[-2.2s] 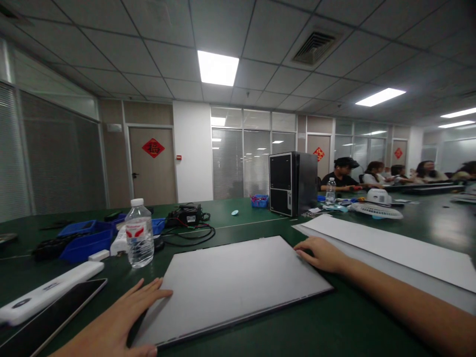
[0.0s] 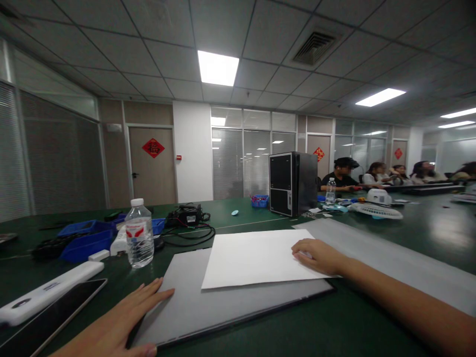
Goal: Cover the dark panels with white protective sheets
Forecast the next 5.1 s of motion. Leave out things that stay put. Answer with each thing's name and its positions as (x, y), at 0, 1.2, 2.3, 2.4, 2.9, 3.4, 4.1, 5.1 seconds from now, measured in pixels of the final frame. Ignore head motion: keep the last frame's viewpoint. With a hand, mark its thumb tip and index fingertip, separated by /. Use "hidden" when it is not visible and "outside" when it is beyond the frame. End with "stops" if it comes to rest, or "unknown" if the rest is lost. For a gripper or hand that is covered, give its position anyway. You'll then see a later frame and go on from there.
opaque white sheet: (264, 258) (245, 279) (236, 279) stops
translucent protective sheet: (383, 252) (383, 252) (383, 252) (383, 252) (383, 252) (377, 250) (369, 248) (284, 257)
left hand: (149, 346)/(166, 292) (153, 340)/(167, 292) (143, 342)/(165, 293) (143, 342)/(165, 293) (146, 339)/(165, 288) (147, 338)/(164, 290) stops
right hand: (297, 256)/(293, 256) (292, 260)/(290, 262) (299, 247)/(298, 246) (299, 247)/(298, 247) (303, 245)/(298, 241) unknown

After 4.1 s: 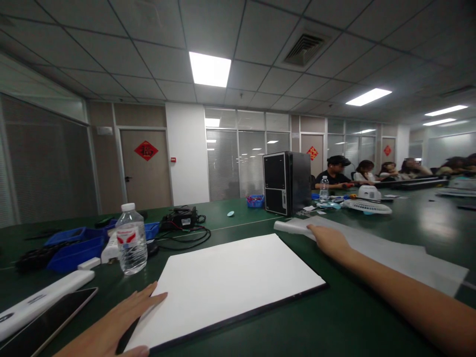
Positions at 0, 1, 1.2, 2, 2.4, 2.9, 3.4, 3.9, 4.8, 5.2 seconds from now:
translucent protective sheet: (357, 243) (275, 256) (260, 262) (241, 276) (246, 278) (234, 281) (230, 280) (229, 280) (221, 283) (221, 283)
translucent protective sheet: (420, 267) (420, 267) (420, 267) (420, 267) (420, 267) (420, 267) (420, 267) (420, 267) (420, 267) (372, 247)
left hand: (142, 345)/(158, 295) (140, 344)/(156, 295) (139, 347)/(157, 298) (142, 347)/(158, 296) (141, 346)/(157, 296) (140, 348)/(157, 296) (140, 350)/(157, 295) outside/(157, 298) (142, 345)/(159, 299) (138, 347)/(157, 300)
right hand: (320, 237)/(307, 228) (294, 252)/(290, 249) (288, 258)/(282, 255) (288, 253)/(285, 253) (292, 247)/(292, 248) (286, 253)/(285, 254) (282, 258)/(280, 249) (280, 260)/(278, 250) (302, 240)/(301, 227) (315, 239)/(321, 241)

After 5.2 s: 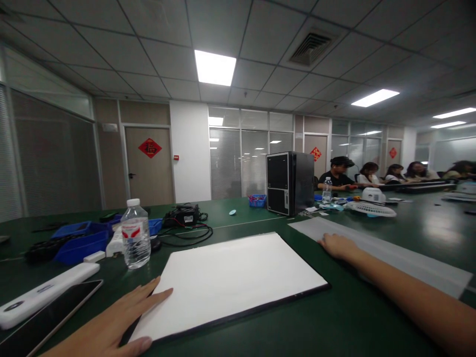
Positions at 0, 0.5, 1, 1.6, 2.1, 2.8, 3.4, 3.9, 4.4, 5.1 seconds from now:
dark flat panel: (231, 282) (231, 282) (231, 282) (231, 282) (231, 282) (231, 282) (231, 282) (231, 282) (230, 280) (232, 267)
translucent protective sheet: (376, 250) (347, 244) (275, 257) (251, 266) (238, 275) (231, 276) (232, 277) (231, 277) (229, 276) (232, 264)
right hand: (317, 240)/(324, 242) (310, 233)/(306, 230) (288, 258)/(280, 250) (292, 249)/(292, 248) (286, 252)/(283, 249) (284, 261)/(277, 252) (287, 247)/(281, 246) (291, 252)/(287, 246) (294, 247)/(283, 238) (291, 246)/(287, 232)

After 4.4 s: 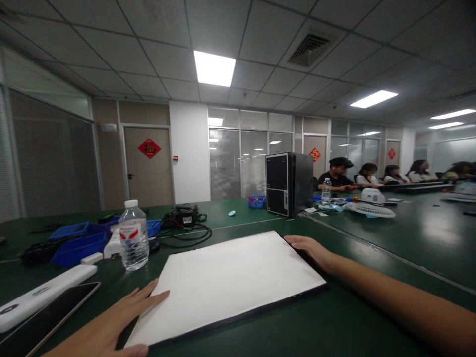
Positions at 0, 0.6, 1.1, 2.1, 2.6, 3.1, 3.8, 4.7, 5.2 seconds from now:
dark flat panel: (228, 282) (231, 269) (231, 270) (229, 256) (226, 268) (240, 243) (345, 224) (344, 222) (334, 222)
translucent protective sheet: (228, 278) (231, 265) (231, 266) (229, 250) (226, 262) (238, 241) hidden hidden hidden
left hand: (144, 341)/(159, 295) (135, 342)/(155, 288) outside/(155, 290) (136, 286)/(153, 273) (135, 316)/(160, 285) (150, 306)/(160, 272) (163, 309)/(168, 290) stops
right hand: (294, 248)/(283, 240) (291, 248)/(286, 233) (293, 247)/(290, 239) (294, 241)/(301, 218) (278, 268)/(269, 265) (293, 233)/(290, 228) (355, 230)/(354, 224) (358, 226)/(357, 224) (342, 222)/(343, 224)

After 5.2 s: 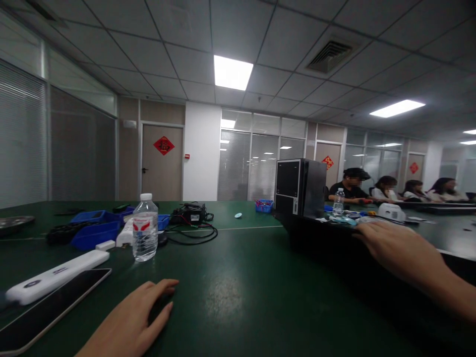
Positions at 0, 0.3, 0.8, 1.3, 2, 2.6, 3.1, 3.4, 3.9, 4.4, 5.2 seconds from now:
glossy dark panel: hidden (328, 268) (241, 293) (237, 297) stops
translucent protective sheet: hidden (375, 255) (375, 255) (375, 255) (369, 263) (282, 270) (252, 277) (247, 284) (238, 294) (235, 293) (234, 290)
left hand: (170, 301)/(177, 285) (162, 283)/(172, 278) (164, 302)/(172, 287) (165, 300)/(172, 283) (163, 310)/(168, 293) (169, 300)/(173, 288) (165, 299)/(171, 281) (165, 304)/(172, 282) (161, 308)/(171, 281) (157, 312)/(171, 284) (162, 313)/(174, 288)
right hand: (362, 237)/(363, 239) (334, 279)/(326, 276) (286, 277)/(282, 268) (321, 252)/(319, 245) (312, 252)/(309, 251) (287, 266)/(284, 268) (285, 279)/(280, 281) (287, 279)/(280, 275) (288, 284)/(279, 279) (290, 293)/(276, 275) (319, 253)/(326, 254)

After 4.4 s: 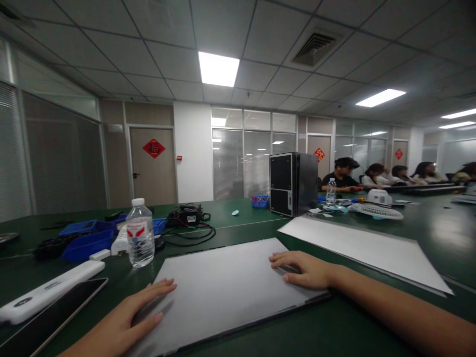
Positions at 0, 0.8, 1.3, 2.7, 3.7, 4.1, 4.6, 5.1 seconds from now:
translucent protective sheet: (362, 247) (362, 247) (360, 247) (270, 261) (237, 285) (238, 283) (234, 287) (233, 285)
right hand: (285, 282)/(272, 266) (313, 242)/(320, 242) (315, 242)/(315, 241) (290, 258)/(287, 260) (285, 264)/(282, 266) (286, 262)/(282, 262) (286, 262)/(283, 265) (294, 248)/(288, 245)

